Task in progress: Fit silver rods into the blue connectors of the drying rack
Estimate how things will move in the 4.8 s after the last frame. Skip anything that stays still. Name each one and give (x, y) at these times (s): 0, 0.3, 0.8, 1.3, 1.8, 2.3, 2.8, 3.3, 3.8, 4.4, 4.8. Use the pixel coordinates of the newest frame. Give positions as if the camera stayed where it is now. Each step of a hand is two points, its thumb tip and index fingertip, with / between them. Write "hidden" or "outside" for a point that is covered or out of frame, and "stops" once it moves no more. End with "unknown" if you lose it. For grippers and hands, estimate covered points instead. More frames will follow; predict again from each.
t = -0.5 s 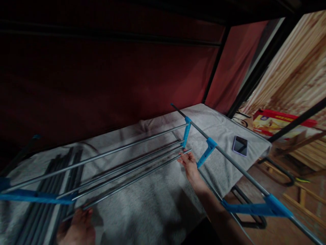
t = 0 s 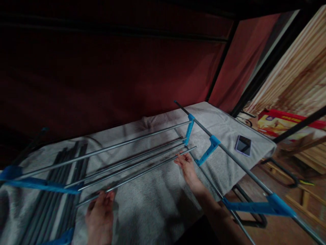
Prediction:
silver metal rod: (148, 171) (143, 175) (150, 172) (151, 173) (151, 175) (152, 176) (156, 173) (156, 174) stops
right hand: (177, 155)/(181, 156) (173, 158)/(179, 160) (169, 165)/(173, 165) (170, 164)/(175, 165) (169, 164)/(173, 166) (164, 168)/(168, 167) (167, 167)/(170, 168) (166, 170)/(170, 167) (166, 170)/(170, 167) (168, 170)/(171, 169) (170, 166)/(171, 167)

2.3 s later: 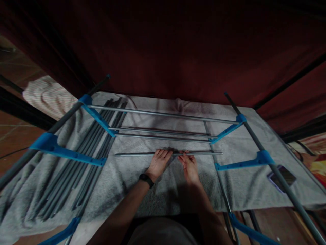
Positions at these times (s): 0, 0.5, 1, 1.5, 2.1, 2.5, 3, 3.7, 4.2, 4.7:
left hand: (166, 158)/(173, 154) (165, 157)/(172, 153) (165, 158)/(173, 153) (165, 158)/(174, 152) (168, 160)/(176, 154) (168, 160)/(176, 155) (168, 160)/(175, 155) (164, 158)/(172, 152) (161, 156)/(170, 150) (156, 153)/(165, 147)
right hand: (184, 153)/(186, 154) (187, 154)/(188, 156) (185, 156)/(188, 155) (185, 155)/(188, 155) (186, 156)/(188, 157) (189, 154)/(189, 155) (189, 154)/(190, 156) (190, 153)/(190, 156) (206, 149)/(204, 151) (219, 149)/(213, 150)

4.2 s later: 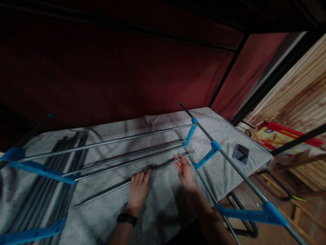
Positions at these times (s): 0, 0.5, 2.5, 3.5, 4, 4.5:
silver metal rod: (147, 174) (147, 170) (155, 168) (155, 169) (156, 169) (153, 170)
right hand: (181, 156)/(181, 158) (191, 151)/(188, 154) (182, 152)/(181, 156) (175, 158)/(176, 162) stops

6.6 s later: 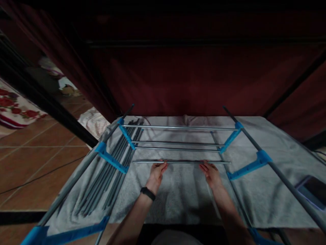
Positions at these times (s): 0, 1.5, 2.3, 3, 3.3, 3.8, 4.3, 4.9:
silver metal rod: (180, 162) (180, 163) (173, 163) (167, 158) (167, 158) (168, 159) (170, 158) (173, 162)
left hand: (168, 163)/(162, 162) (144, 158)/(140, 159) (148, 157)/(144, 159) (152, 158)/(149, 158) (153, 157)/(150, 158) (155, 157)/(152, 159) (155, 158)/(153, 158) (162, 162)/(159, 162)
right hand: (205, 163)/(208, 165) (206, 166)/(208, 165) (206, 164)/(206, 165) (211, 158)/(213, 161) (213, 158)/(215, 162) (213, 159)/(215, 166) (212, 158)/(214, 165) (207, 162)/(209, 166)

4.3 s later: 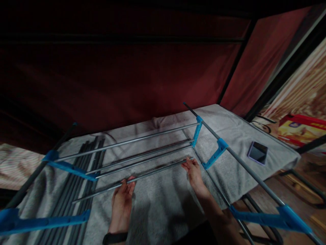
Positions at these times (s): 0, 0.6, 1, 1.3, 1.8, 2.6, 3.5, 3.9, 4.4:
silver metal rod: (144, 176) (150, 177) (150, 176) (151, 176) (151, 176) (152, 175) (153, 173) stops
left hand: (127, 181)/(124, 184) (138, 182)/(133, 185) (140, 180)/(135, 183) (141, 181)/(135, 184) (142, 180)/(136, 182) (141, 181)/(137, 182) (127, 179)/(124, 187) (112, 185)/(112, 185) (119, 183)/(114, 188)
right hand: (187, 159)/(191, 164) (183, 164)/(187, 166) (179, 165)/(183, 166) stops

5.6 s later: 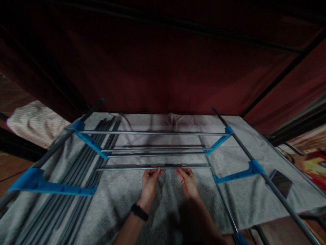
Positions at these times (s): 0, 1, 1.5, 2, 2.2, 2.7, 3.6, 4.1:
silver metal rod: (157, 167) (157, 168) (158, 168) (160, 169) (161, 168) (160, 172) (134, 154) (170, 99)
left hand: (162, 168)/(156, 171) (159, 166)/(154, 171) (155, 164)/(153, 171) (153, 164)/(152, 173) (147, 163)/(146, 170) (124, 162)/(127, 166) (156, 168)/(153, 160) (153, 166)/(153, 150)
right hand: (180, 169)/(183, 168) (177, 167)/(177, 170) (191, 166)/(189, 169) (205, 167)/(201, 169) (206, 167)/(202, 169) (208, 173)/(206, 175) (185, 176)/(189, 176) (178, 178)/(179, 176)

